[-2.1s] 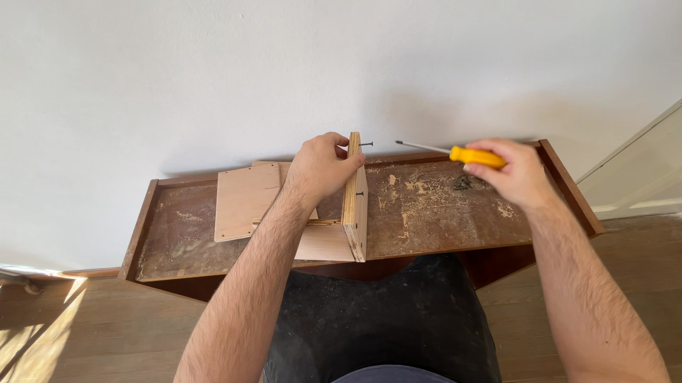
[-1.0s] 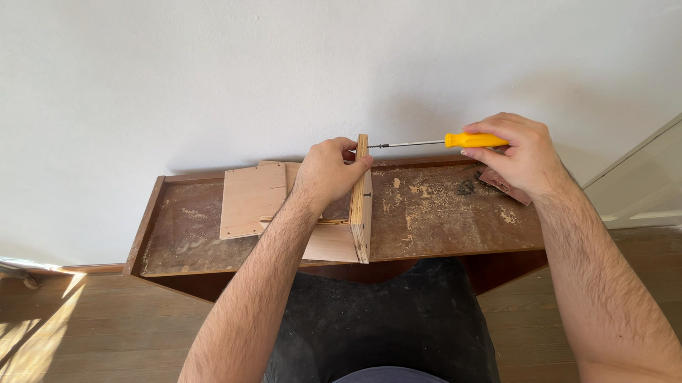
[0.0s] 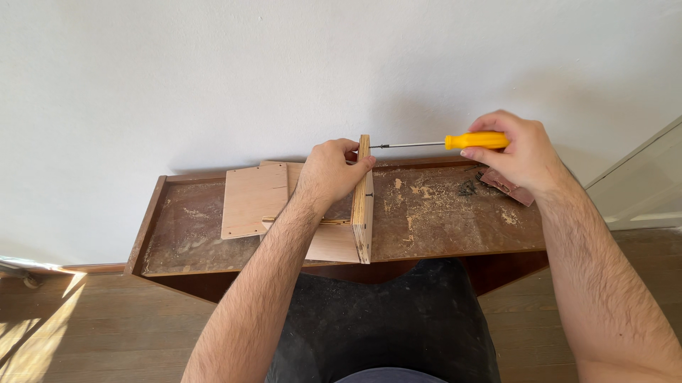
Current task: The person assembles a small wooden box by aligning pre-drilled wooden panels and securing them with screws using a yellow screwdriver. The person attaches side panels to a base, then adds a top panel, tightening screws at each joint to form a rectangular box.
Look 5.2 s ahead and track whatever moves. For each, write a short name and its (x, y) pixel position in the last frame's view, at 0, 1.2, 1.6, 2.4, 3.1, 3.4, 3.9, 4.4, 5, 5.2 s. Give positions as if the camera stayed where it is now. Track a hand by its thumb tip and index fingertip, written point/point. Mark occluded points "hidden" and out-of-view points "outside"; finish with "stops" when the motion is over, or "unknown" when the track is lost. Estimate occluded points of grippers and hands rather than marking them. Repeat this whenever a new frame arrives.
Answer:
yellow screwdriver: (453, 141) (454, 142) (447, 138) (447, 137) (446, 138) (447, 137) (441, 141) (435, 129) (442, 142) (440, 152)
L-shaped plywood assembly: (356, 217) (358, 217) (362, 216) (362, 217) (362, 217) (363, 218) (379, 222) (428, 199) (418, 196) (405, 202)
black screw: (376, 147) (383, 146) (375, 145) (374, 144) (374, 145) (372, 145) (368, 146) (383, 141) (411, 124) (423, 131)
left hand: (372, 158)/(364, 158) (401, 146)/(399, 148) (358, 95)/(385, 110) (329, 90)/(375, 94) (341, 90)/(382, 97) (391, 110)/(352, 100) (394, 240)/(369, 199) (431, 218)/(376, 176) (380, 226)/(388, 218) (347, 213)/(358, 201)
right hand: (465, 153)/(472, 133) (486, 154)/(485, 131) (485, 130)/(483, 127) (478, 123)/(476, 139) (475, 117)/(473, 144) (479, 143)/(484, 122) (468, 121)/(461, 140) (463, 133)/(459, 134) (471, 150)/(470, 146) (472, 163)/(469, 155)

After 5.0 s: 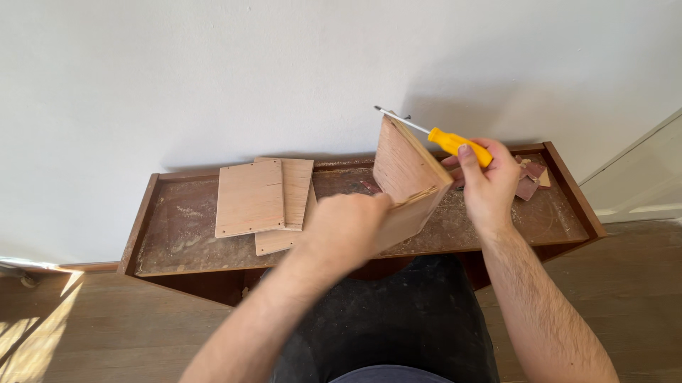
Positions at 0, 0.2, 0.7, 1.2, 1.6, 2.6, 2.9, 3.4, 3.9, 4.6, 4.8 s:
yellow screwdriver: (437, 136) (434, 147) (501, 120) (491, 130) (489, 125) (489, 126) (484, 121) (485, 124) (486, 127) (485, 133) (482, 137)
L-shaped plywood assembly: (412, 191) (399, 199) (395, 200) (397, 201) stops
black screw: (405, 118) (418, 125) (410, 126) (411, 126) stops
left hand: (374, 223)/(381, 214) (339, 211)/(351, 198) (410, 176)/(378, 167) (408, 160)/(392, 170) (409, 160)/(395, 169) (407, 161)/(390, 174) stops
right hand: (466, 144)/(465, 140) (467, 158)/(464, 150) (530, 129)/(531, 116) (516, 137)/(516, 120) (515, 132)/(515, 115) (518, 130)/(513, 114) (517, 98)/(512, 124) (513, 108)/(509, 134) (507, 129)/(506, 125) (498, 147)/(500, 130) (498, 130)/(497, 142)

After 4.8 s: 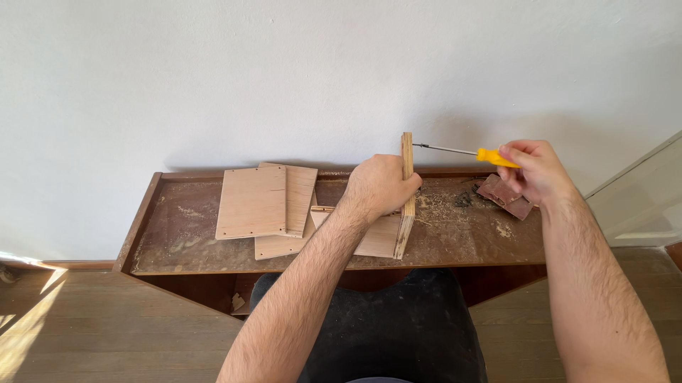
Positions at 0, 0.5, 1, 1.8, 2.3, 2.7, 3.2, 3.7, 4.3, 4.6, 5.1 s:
right hand: (498, 149)/(497, 161) (504, 167)/(511, 157) (499, 172)/(510, 153) (499, 166)/(506, 146) (503, 170)/(514, 149) (498, 157)/(500, 153) (503, 170)/(513, 150) (505, 144)/(503, 159) (509, 166)/(511, 154) (513, 139)/(510, 160) (509, 152)/(510, 150)

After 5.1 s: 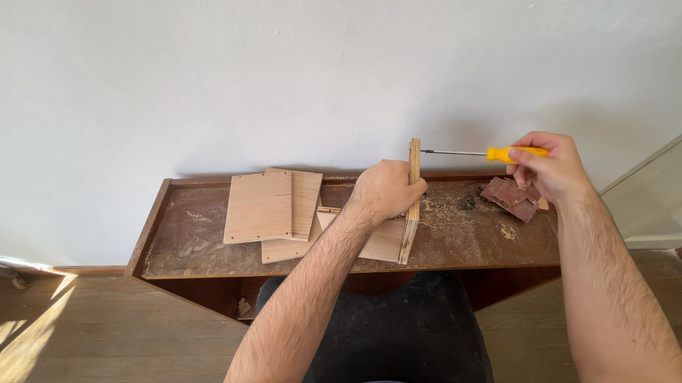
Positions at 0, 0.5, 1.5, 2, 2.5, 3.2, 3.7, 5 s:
yellow screwdriver: (493, 154) (491, 158) (505, 171) (543, 228) (504, 251) (496, 257) (498, 261) (498, 267)
pre-drilled rectangular plywood panel: (259, 206) (259, 206) (259, 206) (259, 206) (259, 201) (302, 152) (360, 167) (364, 173)
left hand: (419, 180)/(400, 192) (419, 181)/(400, 193) (379, 128)/(397, 143) (253, 184)/(227, 182) (245, 194)/(236, 195) (269, 138)/(268, 141) (334, 154)/(333, 160) (339, 163)/(341, 170)
right hand: (510, 155)/(510, 153) (504, 169)/(513, 157) (518, 178)/(519, 165) (558, 238)/(561, 219) (515, 260)/(519, 246) (505, 265)/(509, 251) (507, 270)/(511, 257) (508, 276)/(512, 262)

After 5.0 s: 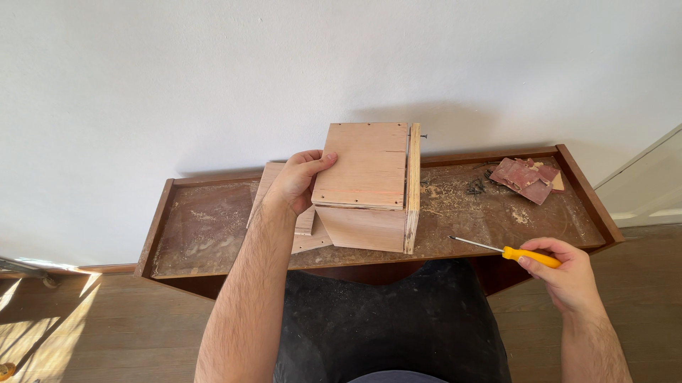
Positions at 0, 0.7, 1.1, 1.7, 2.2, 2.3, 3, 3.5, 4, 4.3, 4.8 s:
yellow screwdriver: (509, 253) (496, 229) (494, 222) (494, 222) (494, 222) (494, 222) (494, 222) (493, 227) (503, 203) (511, 160) (504, 137)
left hand: (336, 155)/(340, 162) (337, 155)/(338, 163) (336, 156)/(339, 160) (340, 158)/(343, 162) (348, 165)/(341, 163) (357, 169)/(342, 163) (363, 166)/(340, 161) (379, 155)/(333, 120) (440, 193)/(386, 133) (431, 192)/(390, 137) (430, 192)/(394, 138)
right hand: (521, 262)/(525, 247) (500, 239)/(507, 226) (444, 234)/(470, 180) (403, 234)/(423, 162) (403, 235)/(421, 164) (404, 235)/(422, 165) (459, 220)/(466, 175) (506, 243)/(511, 222) (510, 218)/(510, 205) (519, 176)/(526, 157) (523, 150)/(527, 131)

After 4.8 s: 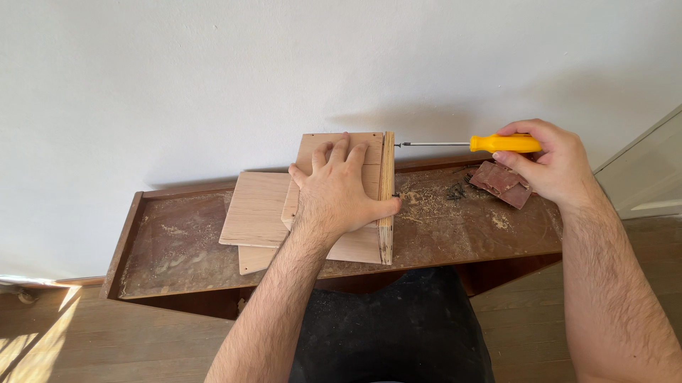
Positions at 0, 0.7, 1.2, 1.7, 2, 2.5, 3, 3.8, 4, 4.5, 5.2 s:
left hand: (400, 204)/(363, 147) (318, 138)/(280, 131) (321, 149)/(319, 152) stops
right hand: (497, 156)/(499, 136) (493, 158)/(499, 137) (491, 156)/(493, 137) (488, 160)/(495, 142) (490, 146)/(490, 143) (480, 158)/(492, 140) (489, 166)/(495, 139) (483, 167)/(497, 142) (480, 159)/(492, 138) (485, 163)/(496, 138) (485, 146)/(498, 139)

